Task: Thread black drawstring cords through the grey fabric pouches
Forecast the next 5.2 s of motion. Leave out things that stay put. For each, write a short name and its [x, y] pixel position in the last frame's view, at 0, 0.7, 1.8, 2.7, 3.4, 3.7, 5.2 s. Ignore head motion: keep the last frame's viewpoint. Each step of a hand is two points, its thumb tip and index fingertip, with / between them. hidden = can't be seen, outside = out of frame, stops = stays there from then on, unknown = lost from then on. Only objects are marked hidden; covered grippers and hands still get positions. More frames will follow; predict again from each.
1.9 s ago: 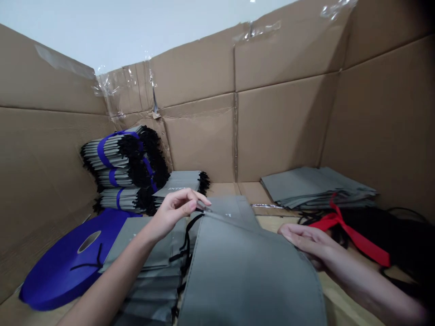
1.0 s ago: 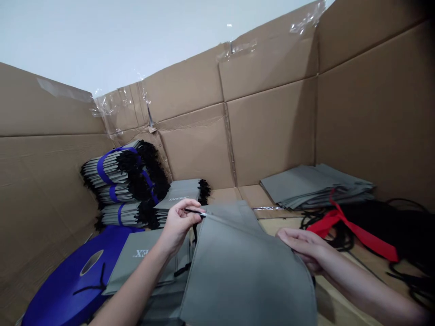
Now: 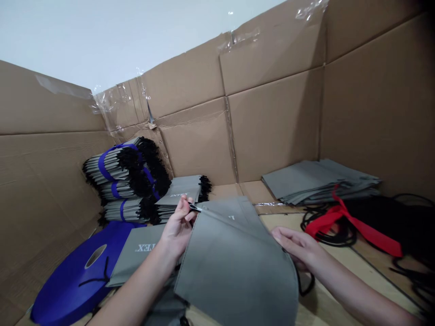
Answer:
grey fabric pouch: [238, 269] [241, 270] [260, 267] [268, 267] hidden hidden [281, 289]
black drawstring cord: [192, 207] [191, 205] [195, 211] [204, 206] [211, 217] [204, 214] [207, 227]
left hand: [189, 198]/[186, 198] [187, 198]/[179, 200] [182, 211]/[180, 213] [179, 204]/[182, 210] [180, 200]/[175, 214] [167, 190]/[162, 205] [200, 223]/[193, 230]
right hand: [268, 232]/[280, 249] [273, 228]/[280, 244] [286, 222]/[291, 234] [295, 217]/[303, 232] unknown

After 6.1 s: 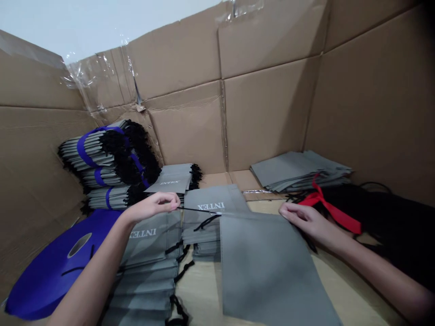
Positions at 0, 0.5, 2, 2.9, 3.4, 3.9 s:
grey fabric pouch: [272, 270] [269, 266] [271, 260] [267, 265] [262, 263] [257, 274]
black drawstring cord: [200, 211] [207, 218] [208, 218] [208, 226] [197, 200] [192, 257]
left hand: [179, 206]/[176, 213] [202, 220]/[203, 210] [209, 202]/[212, 208] [211, 211]/[218, 208] [186, 189]/[186, 193] [207, 202]/[216, 202]
right hand: [279, 211]/[288, 222] [282, 207]/[291, 218] [286, 206]/[296, 218] [279, 208]/[291, 222] [279, 209]/[286, 220] [271, 214]/[278, 226]

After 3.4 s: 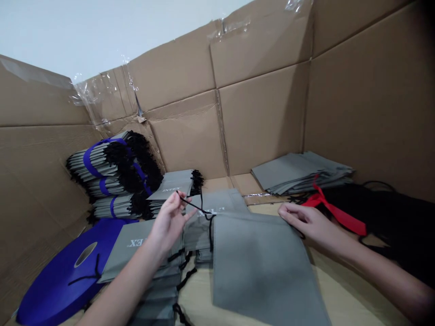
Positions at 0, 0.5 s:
grey fabric pouch: [264, 269] [258, 280]
black drawstring cord: [195, 206] [193, 264]
left hand: [184, 196]/[184, 199] [204, 208]/[214, 208]
right hand: [276, 212]/[286, 224] [269, 218]/[277, 230]

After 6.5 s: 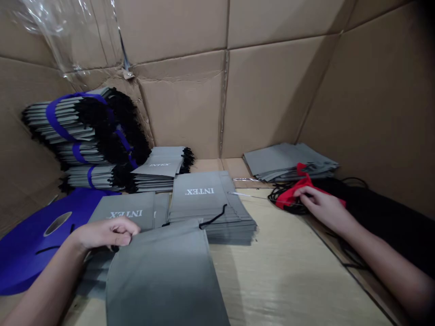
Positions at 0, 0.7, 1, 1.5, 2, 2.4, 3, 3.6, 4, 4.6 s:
grey fabric pouch: [165, 279] [152, 295] [157, 290] [167, 285] [172, 296] [189, 304] [182, 273] [197, 267] [195, 262] [208, 258]
black drawstring cord: [214, 218] [205, 253] [202, 239] [225, 270] [207, 257] [218, 244] [227, 227] [228, 225] [225, 218] [242, 224]
left hand: [129, 239]/[120, 248] [132, 255]/[129, 260] [133, 255]/[132, 263] [135, 263]/[135, 269] unknown

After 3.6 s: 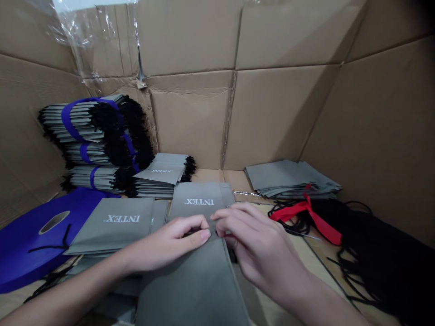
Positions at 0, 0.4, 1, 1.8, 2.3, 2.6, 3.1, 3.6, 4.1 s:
grey fabric pouch: [192, 283] [191, 276] [204, 273] [227, 269] [194, 261] [190, 268] [191, 270] [190, 277] [191, 276]
black drawstring cord: [228, 240] [224, 232] [241, 241] [255, 234] [253, 240] [246, 242] [241, 240] [240, 243] [240, 244]
right hand: [235, 232]/[221, 240] [225, 229]/[229, 234] [246, 234]/[249, 240] [254, 227]/[260, 235] [267, 240]/[265, 240] [260, 244]/[265, 241] [257, 239]/[262, 242] [253, 237]/[256, 243] [257, 245]/[259, 245]

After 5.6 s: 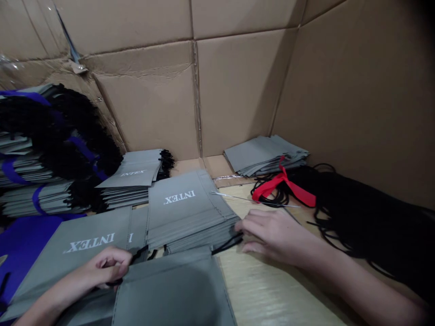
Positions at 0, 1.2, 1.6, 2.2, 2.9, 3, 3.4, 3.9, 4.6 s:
grey fabric pouch: [173, 292] [173, 302] [169, 300] [170, 307] outside outside outside [174, 320] [166, 321]
black drawstring cord: [228, 244] [227, 249] [224, 252] [229, 257] [230, 266] [230, 266] [231, 262] [229, 257] [225, 265]
left hand: [132, 265]/[112, 276] [128, 274]/[109, 280] [125, 277]/[106, 284] [124, 280]/[110, 287] [126, 280]/[104, 290] [126, 279]/[104, 289] [126, 276]/[104, 285] stops
right hand: [241, 245]/[239, 236] [257, 244]/[255, 257] [249, 244]/[236, 254] [254, 260]/[234, 257] [263, 266]/[232, 266] [261, 267]/[233, 265] [253, 264]/[234, 254] [251, 252]/[236, 253] [252, 265]/[235, 262]

